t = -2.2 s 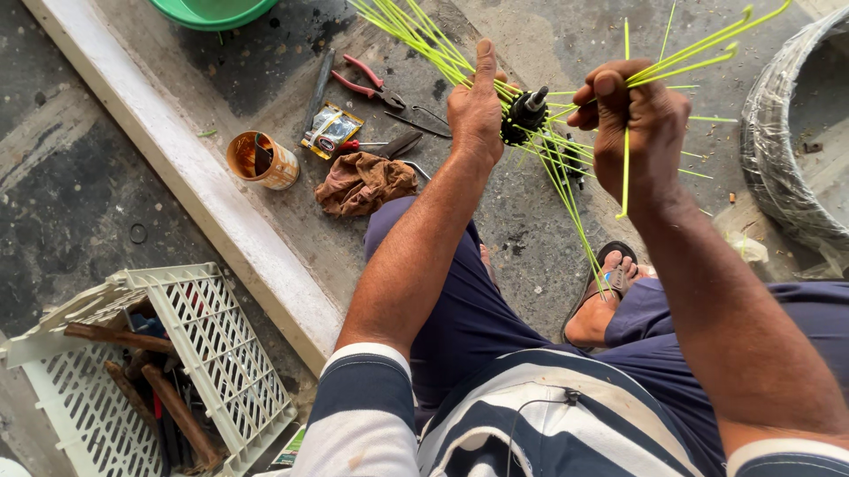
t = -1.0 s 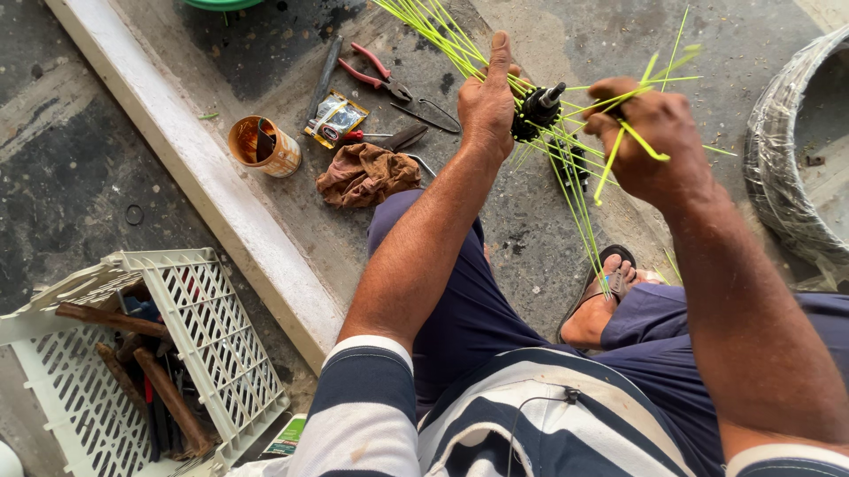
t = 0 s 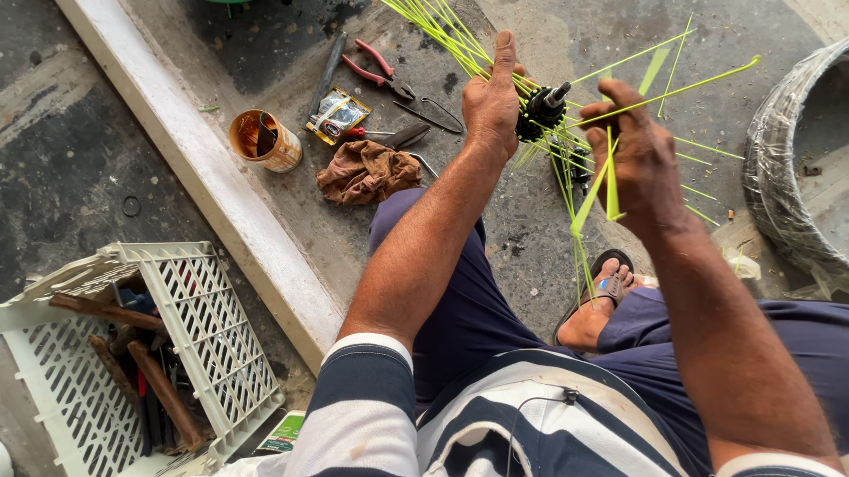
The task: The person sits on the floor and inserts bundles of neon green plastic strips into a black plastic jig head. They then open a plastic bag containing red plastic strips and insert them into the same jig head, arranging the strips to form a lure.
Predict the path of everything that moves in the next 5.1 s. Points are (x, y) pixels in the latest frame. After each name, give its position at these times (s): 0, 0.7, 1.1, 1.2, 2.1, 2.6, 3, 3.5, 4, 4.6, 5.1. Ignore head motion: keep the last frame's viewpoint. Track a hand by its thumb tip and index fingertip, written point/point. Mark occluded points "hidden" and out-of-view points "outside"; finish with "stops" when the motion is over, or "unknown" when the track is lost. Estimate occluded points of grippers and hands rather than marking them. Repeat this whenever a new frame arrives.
black hub with neon green spokes: (541, 111) (541, 100) (546, 95) (546, 96) (546, 97) (548, 100) (527, 107) (502, 124) (517, 122) (529, 117) (555, 97)
handful of loose neon green spokes: (624, 122) (702, 151) (710, 120) (705, 113) (754, 111) (721, 67) (609, 82) hidden hidden hidden hidden
single neon green spoke: (675, 62) (675, 62) (675, 62) (675, 62) (675, 62) (675, 62) (675, 62) (675, 62) (684, 77) (663, 151) (683, 148)
left hand: (502, 43)/(517, 73) (496, 37)/(514, 70) (498, 39)/(515, 68) (498, 40)/(516, 68) (498, 40)/(516, 68) (498, 40)/(518, 69) (481, 46)/(495, 75) (450, 68)/(464, 90) (461, 66)/(479, 90) (483, 70)/(483, 73) (508, 36)/(525, 72)
right hand: (599, 119)/(613, 94) (681, 132)/(657, 136) (720, 115)/(670, 117) (704, 102)/(657, 108) (708, 88)/(719, 75) (636, 81)/(636, 79) (658, 72)/(676, 36) (645, 148)/(658, 127) (631, 149)/(638, 148) (632, 180)/(664, 170) (825, 142)/(820, 138)

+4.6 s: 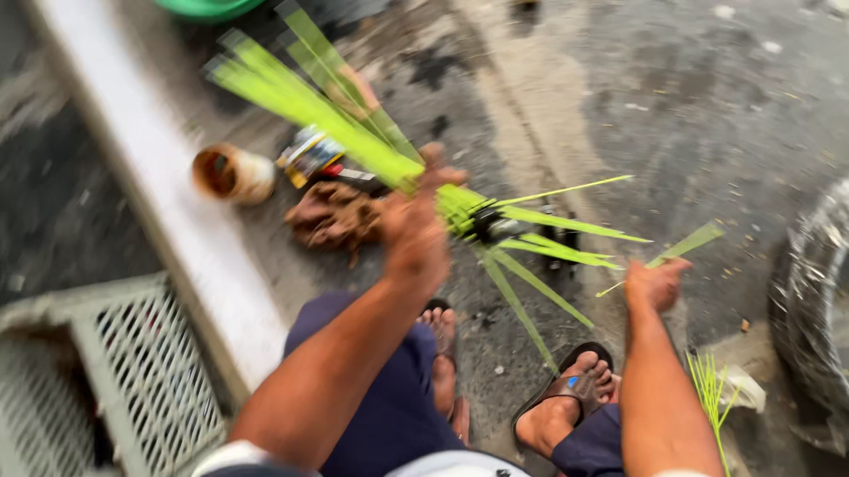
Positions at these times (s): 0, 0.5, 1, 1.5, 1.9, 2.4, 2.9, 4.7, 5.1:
black hub with neon green spokes: (486, 224) (390, 341) (414, 339) (418, 329) (410, 336) (426, 326) (503, 462) outside outside
single neon green spoke: (663, 258) (650, 320) outside outside outside hidden hidden hidden hidden
left hand: (433, 168)/(441, 162) (459, 140)/(491, 166) (486, 138)/(517, 156) (490, 138)/(524, 151) (487, 138)/(517, 155) (483, 134)/(509, 158) (517, 204)/(516, 205) (463, 195)/(462, 189) (471, 215)/(467, 205)
right hand: (640, 254)/(680, 251) outside/(844, 332) (676, 357)/(669, 347) (628, 321)/(617, 317) (626, 323)/(617, 319) (543, 314)/(589, 265) (569, 349)/(610, 354) outside (711, 441)/(714, 434)

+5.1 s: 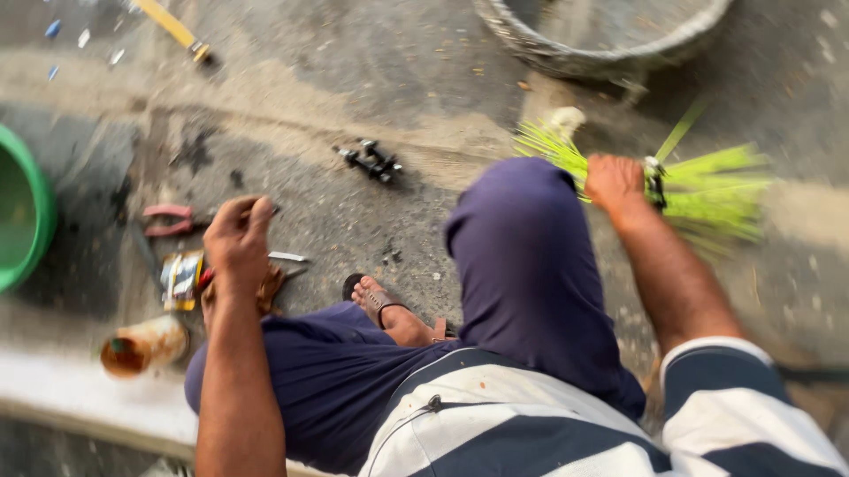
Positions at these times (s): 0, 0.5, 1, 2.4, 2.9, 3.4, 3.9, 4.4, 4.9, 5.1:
black hub with neon green spokes: (653, 183) (659, 199) stops
clear printed plastic bag: hidden hidden hidden hidden (649, 109) (468, 16) (359, 188) (363, 194) (361, 236) (394, 249)
bundle of red spokes: hidden hidden hidden hidden (644, 119) (460, 29) (370, 198) (373, 204) (364, 245) (394, 258)
left hand: (266, 201)/(263, 199) (259, 171)/(262, 174) (158, 305)/(184, 299) (154, 340)/(159, 335) (242, 256)/(232, 247) (385, 220)/(347, 188) (332, 179)/(316, 159) (325, 191)/(329, 172) (328, 216)/(337, 213) (386, 244)/(389, 247)
right hand: (598, 170)/(597, 165) (560, 171)/(559, 164) (511, 167)/(511, 161) (511, 227)/(533, 214) (644, 112)/(638, 128) outside/(456, 17) (364, 224)/(356, 201) (374, 228)/(378, 227) (378, 251)/(377, 245) (410, 267)/(388, 271)

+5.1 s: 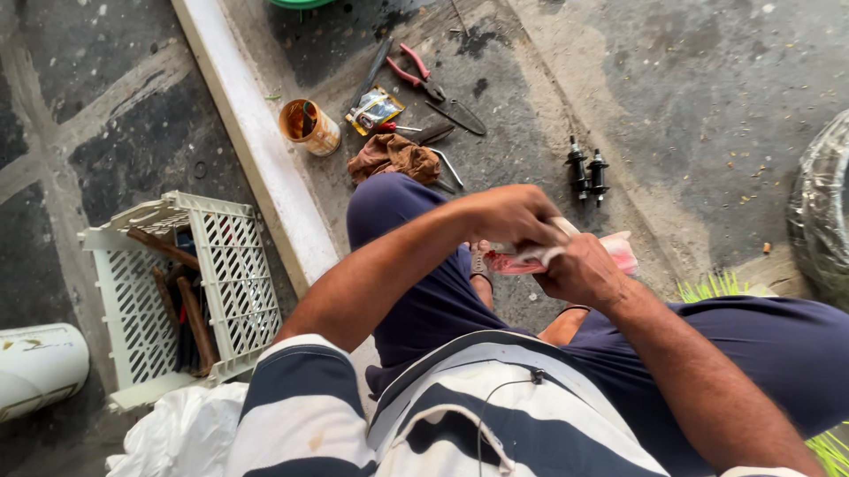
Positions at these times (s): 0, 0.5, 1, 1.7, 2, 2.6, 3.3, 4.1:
clear printed plastic bag: (554, 252) (557, 200) (576, 187) (579, 191) (560, 175) (523, 161) (507, 129) (506, 123)
bundle of red spokes: (547, 257) (557, 211) (550, 183) (545, 184) (532, 156) (497, 135) (481, 115) (470, 109)
left hand: (562, 243)/(555, 247) (565, 204)/(558, 175) (556, 206)/(553, 198) (573, 176)/(572, 194) (558, 136)/(556, 159) (490, 82)/(515, 70) (435, 63)/(458, 40) (420, 59)/(438, 37)
right hand: (544, 274)/(529, 259) (539, 234)/(550, 214) (556, 210)/(552, 220) (542, 238)/(563, 232) (537, 240)/(537, 222) (557, 232)/(536, 215) (566, 205)/(565, 173) (598, 182)/(591, 163)

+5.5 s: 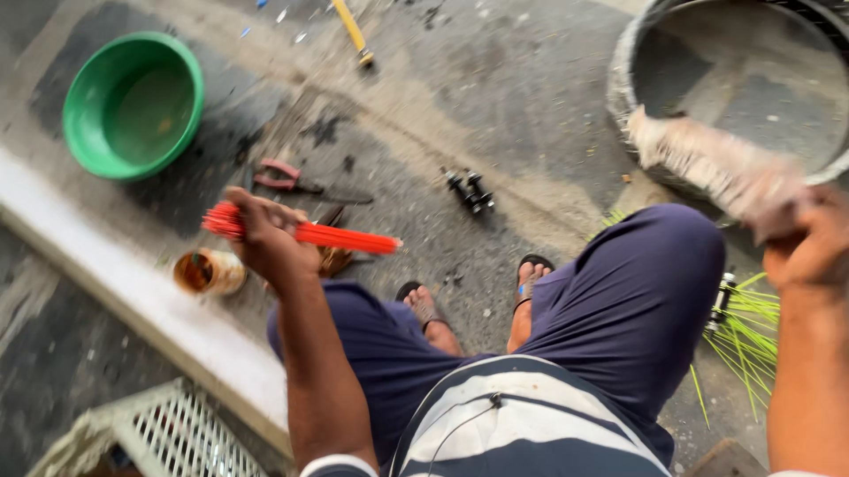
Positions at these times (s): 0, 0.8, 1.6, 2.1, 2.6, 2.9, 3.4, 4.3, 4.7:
bundle of red spokes: (302, 231) (599, 171) (536, 152) (549, 171) (544, 169) (519, 184) stops
handful of red spokes: hidden hidden hidden hidden hidden (570, 146) (554, 165) (541, 148) (532, 147)
bare black hub: (462, 192) (462, 192) (462, 192) (464, 197) (459, 202) (431, 181) (392, 202) (400, 196) (403, 198)
left hand: (231, 192)/(258, 211) (579, 169)/(577, 170) (457, 185)/(458, 197) (456, 174)/(439, 185) (446, 183)/(438, 194) (426, 156)/(416, 161) (400, 174)/(396, 166) (418, 185)/(416, 168) (421, 185)/(421, 169)
right hand: (795, 214)/(788, 201) (642, 199)/(630, 182) (541, 183)/(552, 177) (575, 193)/(578, 198) (572, 191)/(578, 189) (549, 154)/(547, 149) (525, 175)/(520, 173) (509, 139)/(500, 146) (492, 139)/(489, 145)

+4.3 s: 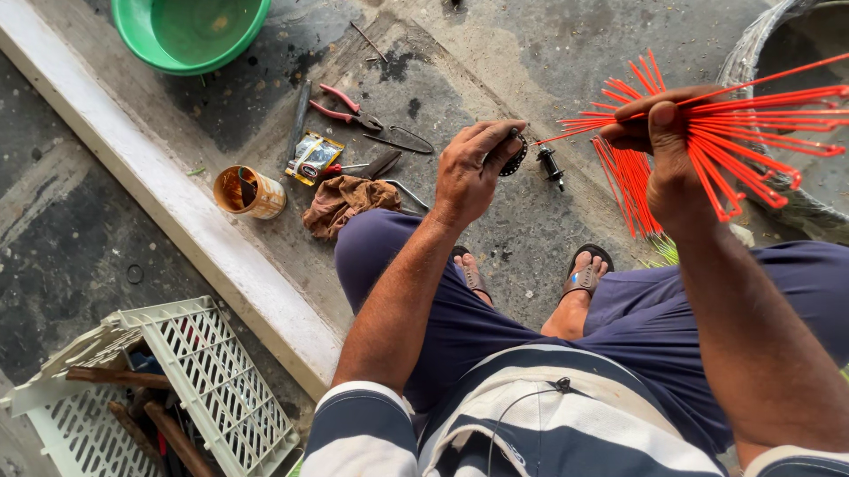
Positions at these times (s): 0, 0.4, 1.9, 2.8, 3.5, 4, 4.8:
handful of red spokes: (696, 126) (682, 123) (611, 183) (538, 170) (611, 190) (635, 168) (536, 178)
bare black hub: (508, 150) (509, 153) (491, 143) (505, 152) (501, 153) (499, 155) (506, 160)
left hand: (519, 142)/(521, 123) (522, 143)/(525, 125) (501, 132)/(506, 114) (516, 141)/(521, 125) stops
right hand: (663, 108)/(638, 115) (638, 104)/(622, 112) (572, 177)/(571, 172) (512, 173)/(514, 178) (584, 175)/(571, 183) (611, 159)/(592, 163) (513, 182)/(513, 182)

